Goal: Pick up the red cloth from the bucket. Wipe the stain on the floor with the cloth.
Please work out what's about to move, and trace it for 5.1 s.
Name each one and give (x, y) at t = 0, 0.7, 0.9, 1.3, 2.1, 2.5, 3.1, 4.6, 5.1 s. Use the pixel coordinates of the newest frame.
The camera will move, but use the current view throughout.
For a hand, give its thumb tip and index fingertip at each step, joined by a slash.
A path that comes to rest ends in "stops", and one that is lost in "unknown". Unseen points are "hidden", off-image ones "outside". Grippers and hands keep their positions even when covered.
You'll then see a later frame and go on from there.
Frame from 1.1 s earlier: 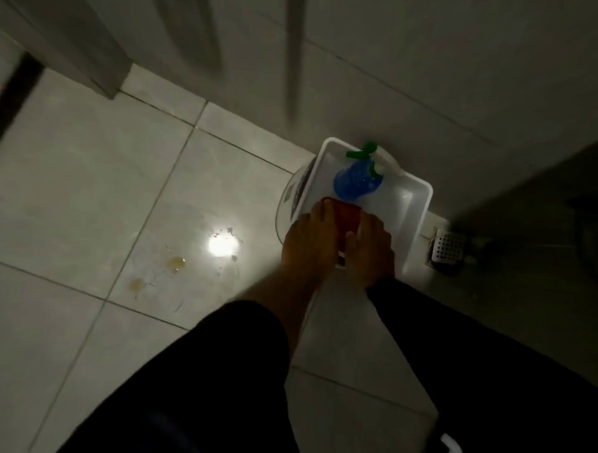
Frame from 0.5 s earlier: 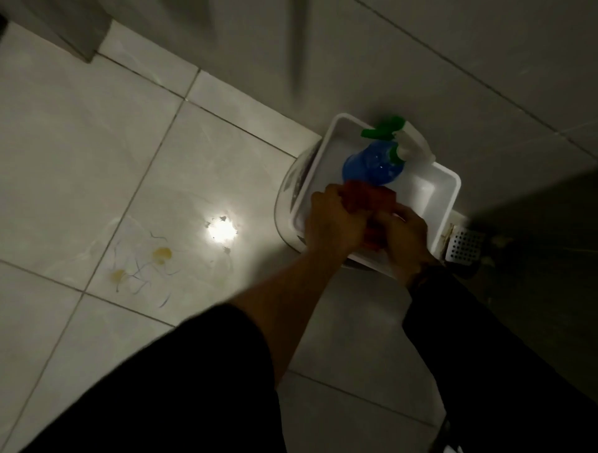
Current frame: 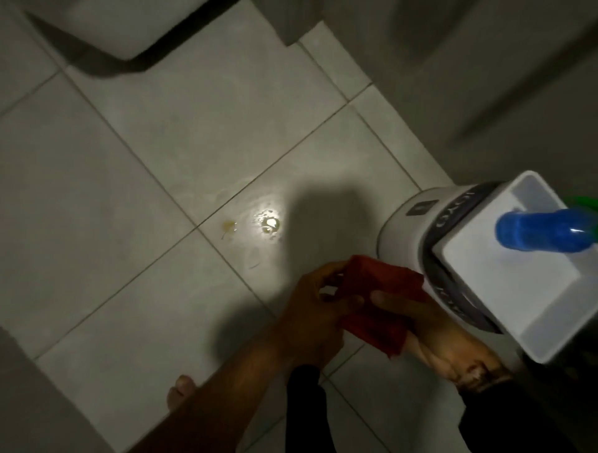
red cloth: (379, 303) (260, 194) (236, 189) (253, 272) (235, 223) (282, 204) (324, 232) (222, 237) (226, 270)
left hand: (352, 299)/(349, 265) (202, 280)/(185, 264) stops
right hand: (356, 293)/(344, 272) (252, 207)/(255, 183) (224, 204)/(227, 177) (251, 291)/(235, 268) (229, 238)/(229, 212) (268, 210)/(282, 188) (309, 234)/(330, 216) (222, 248)/(216, 223) (215, 286)/(211, 264)

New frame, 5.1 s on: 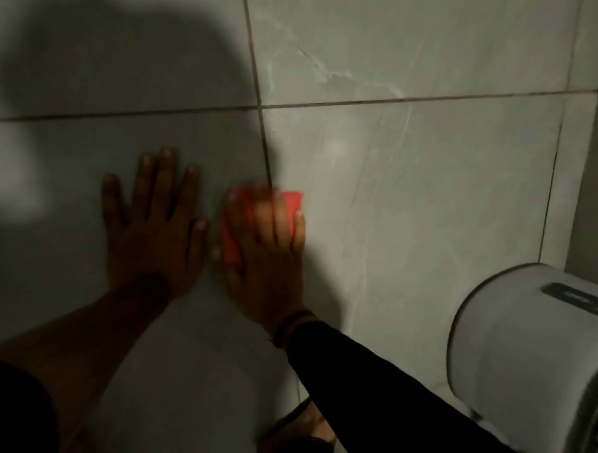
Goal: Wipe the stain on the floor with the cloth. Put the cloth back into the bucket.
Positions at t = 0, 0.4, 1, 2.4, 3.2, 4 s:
red cloth: (261, 224) (417, 230) (302, 276) (283, 186) outside outside
left hand: (196, 218)/(182, 164) (200, 219)/(186, 164) (197, 217)/(183, 163) (191, 221)/(179, 162) outside outside
right hand: (224, 241)/(237, 195) (400, 219)/(438, 216) (261, 279)/(297, 247) (253, 198)/(271, 155) outside outside

